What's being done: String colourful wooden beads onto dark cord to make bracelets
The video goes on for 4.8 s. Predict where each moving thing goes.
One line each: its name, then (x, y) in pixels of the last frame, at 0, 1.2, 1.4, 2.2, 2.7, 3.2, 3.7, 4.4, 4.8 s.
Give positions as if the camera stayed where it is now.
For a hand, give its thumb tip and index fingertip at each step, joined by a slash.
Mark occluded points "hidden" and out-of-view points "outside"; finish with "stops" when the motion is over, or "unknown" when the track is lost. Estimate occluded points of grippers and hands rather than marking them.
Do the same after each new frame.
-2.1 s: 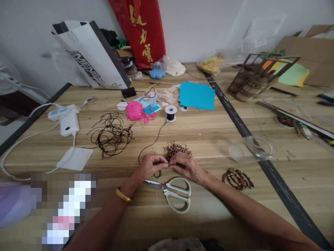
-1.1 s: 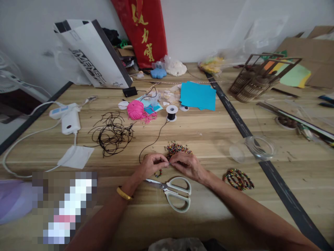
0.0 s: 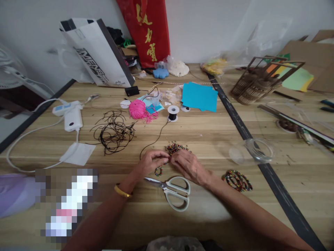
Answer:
dark cord strung with wooden beads: (158, 173) (150, 163) (149, 163) (156, 174) stops
left hand: (168, 160)/(170, 159) (160, 167)/(158, 168) (160, 168)/(157, 169) (164, 158)/(163, 161) (173, 163)/(172, 166) (171, 156)/(169, 158) (172, 159)/(170, 159) (172, 161)/(171, 162) (172, 160)/(171, 162)
right hand: (173, 164)/(171, 165) (166, 178)/(159, 174) (163, 186)/(159, 177) (187, 148)/(186, 150) (191, 158)/(189, 160) (187, 158)/(187, 161) (179, 159)/(176, 160) (177, 159)/(174, 159) (176, 160)/(173, 159)

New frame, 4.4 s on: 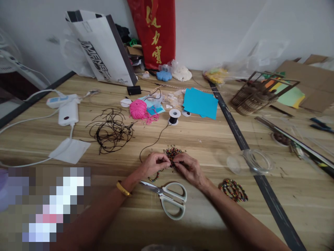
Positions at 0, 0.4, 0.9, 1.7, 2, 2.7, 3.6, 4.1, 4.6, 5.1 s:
right hand: (176, 164)/(173, 164) (175, 165)/(172, 164) (175, 166)/(171, 165) (174, 166)/(171, 165) (174, 166)/(171, 165) (173, 167)/(171, 167) (172, 169)/(172, 168) (174, 168)/(171, 167) (178, 161)/(175, 160) (195, 161)/(195, 166)

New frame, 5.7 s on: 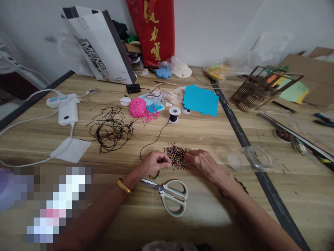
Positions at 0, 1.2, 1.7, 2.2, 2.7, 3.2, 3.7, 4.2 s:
right hand: (187, 160)/(188, 163) (175, 164)/(173, 165) stops

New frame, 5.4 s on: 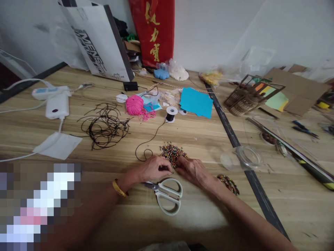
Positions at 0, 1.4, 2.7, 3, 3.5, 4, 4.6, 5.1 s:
dark cord strung with wooden beads: (148, 158) (150, 176) stops
left hand: (170, 173)/(171, 175) (169, 168)/(168, 169) (170, 168)/(168, 170) (171, 168)/(167, 169) (170, 168)/(168, 169) (170, 168)/(168, 168) (170, 171)/(168, 166) (170, 171)/(168, 164)
right hand: (179, 169)/(179, 167) (178, 167)/(178, 170) (174, 168)/(171, 168) (173, 168)/(171, 169) stops

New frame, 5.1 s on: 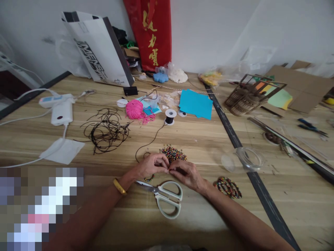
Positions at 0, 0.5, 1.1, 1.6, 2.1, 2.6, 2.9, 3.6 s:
right hand: (171, 173)/(170, 172) (173, 172)/(169, 171) (183, 160)/(180, 160) (187, 160)/(186, 164) (182, 164)/(181, 166) (178, 165)/(177, 166) (174, 168)/(173, 169) (173, 169)/(173, 170)

